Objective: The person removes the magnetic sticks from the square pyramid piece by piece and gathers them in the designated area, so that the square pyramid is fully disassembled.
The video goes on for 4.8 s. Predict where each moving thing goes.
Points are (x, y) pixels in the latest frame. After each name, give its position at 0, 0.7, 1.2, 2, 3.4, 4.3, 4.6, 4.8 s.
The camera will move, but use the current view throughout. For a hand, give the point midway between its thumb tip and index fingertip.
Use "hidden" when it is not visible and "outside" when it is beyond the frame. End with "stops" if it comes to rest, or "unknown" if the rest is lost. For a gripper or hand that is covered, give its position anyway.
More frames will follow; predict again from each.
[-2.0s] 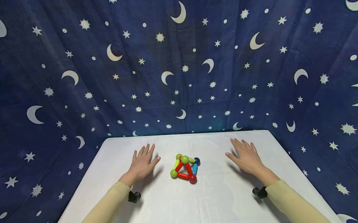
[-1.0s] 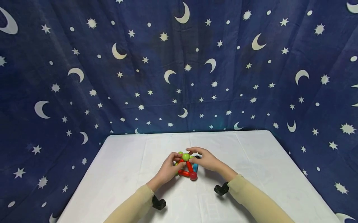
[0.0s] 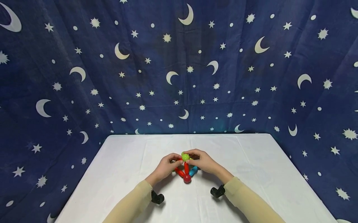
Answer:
red magnetic stick: (179, 160) (174, 159) (175, 156) (180, 148) (180, 149) (190, 146) stops
red magnetic stick: (187, 168) (186, 168) (185, 167) (178, 158) (174, 160) (177, 148) stops
lime green magnetic stick: hidden hidden hidden (187, 164) (187, 163) (184, 160) stops
left hand: (183, 161) (178, 158) (175, 162) (182, 158) (175, 156) (182, 159) (187, 157) (187, 158)

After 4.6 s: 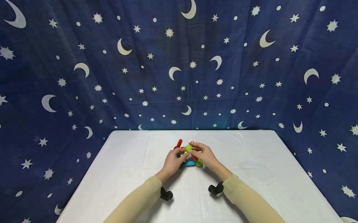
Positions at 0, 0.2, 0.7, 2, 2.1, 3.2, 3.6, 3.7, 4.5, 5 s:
green magnetic ball: (189, 148) (189, 148) (191, 148) (205, 151) (205, 151) (220, 142) stops
red magnetic stick: (195, 157) (195, 158) (195, 157) (202, 157) (202, 157) (200, 159) stops
lime green magnetic stick: (185, 154) (185, 154) (182, 153) (178, 156) stops
left hand: (189, 153) (189, 154) (185, 152) (206, 155) (206, 155) (202, 161) (199, 164) stops
right hand: (190, 148) (190, 148) (192, 148) (206, 151) (206, 151) (222, 142) (224, 141) (223, 141) (224, 140) (207, 157)

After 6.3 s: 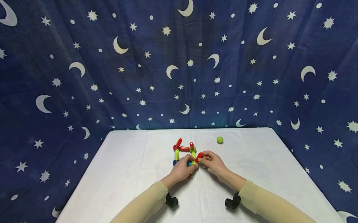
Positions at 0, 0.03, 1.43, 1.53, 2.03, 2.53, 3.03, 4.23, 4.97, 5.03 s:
red magnetic stick: (199, 158) (199, 158) (224, 154) stops
red magnetic stick: (192, 146) (192, 146) (192, 146) (192, 146) (192, 146) (197, 150) (198, 152) (195, 152) (196, 152) (198, 151)
red magnetic stick: (179, 142) (179, 142) (179, 142) (179, 143) (179, 143) (186, 143) (189, 143) stops
lime green magnetic stick: (177, 155) (177, 155) (177, 155) (177, 155) (177, 155) (179, 154) (177, 149) (175, 144) stops
left hand: (198, 165) (198, 165) (199, 165) (199, 165) (198, 165) (197, 171) (189, 170) (193, 160) stops
right hand: (200, 158) (200, 158) (227, 153) (227, 153) (227, 151) (203, 150) (197, 154) (196, 153) (198, 152) (200, 151)

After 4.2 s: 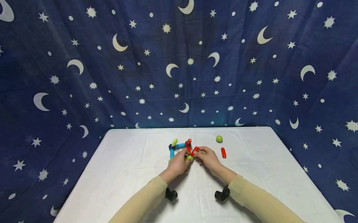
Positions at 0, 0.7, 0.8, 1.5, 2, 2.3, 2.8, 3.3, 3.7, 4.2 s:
red magnetic stick: (194, 151) (196, 151) (198, 149) (233, 153) stops
red magnetic stick: (189, 142) (189, 142) (189, 142) (191, 144) (190, 145) (190, 145) (192, 146) (194, 151) stops
lime green magnetic stick: (175, 142) (175, 142) (175, 143) (176, 142) (176, 141) (176, 141) (178, 142) (182, 143) stops
left hand: (192, 159) (192, 159) (192, 159) (190, 162) (188, 163) (188, 163) (190, 164) (187, 167) (180, 162) (191, 158)
right hand: (196, 152) (198, 151) (200, 150) (235, 152) (234, 152) (233, 152) (220, 145) (193, 152) stops

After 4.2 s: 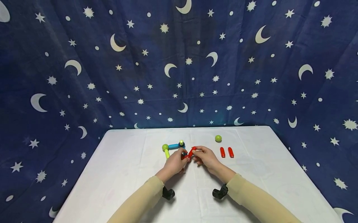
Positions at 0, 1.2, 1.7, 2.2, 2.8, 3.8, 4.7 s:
red magnetic stick: (192, 152) (195, 150) (233, 144) (238, 152) stops
lime green magnetic stick: (181, 143) (181, 143) (182, 143) (184, 145) (187, 148) (194, 151) (195, 151)
multicolored square of magnetic sticks and balls: (176, 153) (176, 153) (177, 153) (177, 154) (179, 156) (183, 152) (182, 152)
left hand: (190, 158) (190, 158) (189, 160) (188, 162) (188, 168) (183, 160) (192, 159)
right hand: (194, 151) (196, 150) (235, 143) (241, 152) (235, 143) (195, 152) (196, 152)

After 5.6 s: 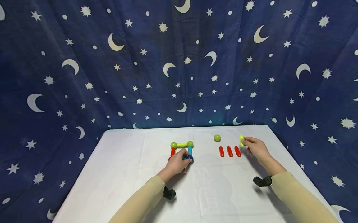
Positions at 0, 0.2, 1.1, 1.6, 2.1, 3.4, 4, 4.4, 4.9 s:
lime green magnetic stick: (242, 141) (247, 148) (245, 150) stops
multicolored square of magnetic sticks and balls: (182, 152) (182, 152) (182, 152) (182, 152) (182, 152) (183, 155) (187, 166) stops
left hand: (192, 159) (192, 159) (192, 159) (188, 161) (187, 161) (176, 164) (191, 162) (190, 156) (191, 157)
right hand: (243, 140) (250, 146) (248, 149) (220, 147) (191, 160) (198, 156) (194, 154) stops

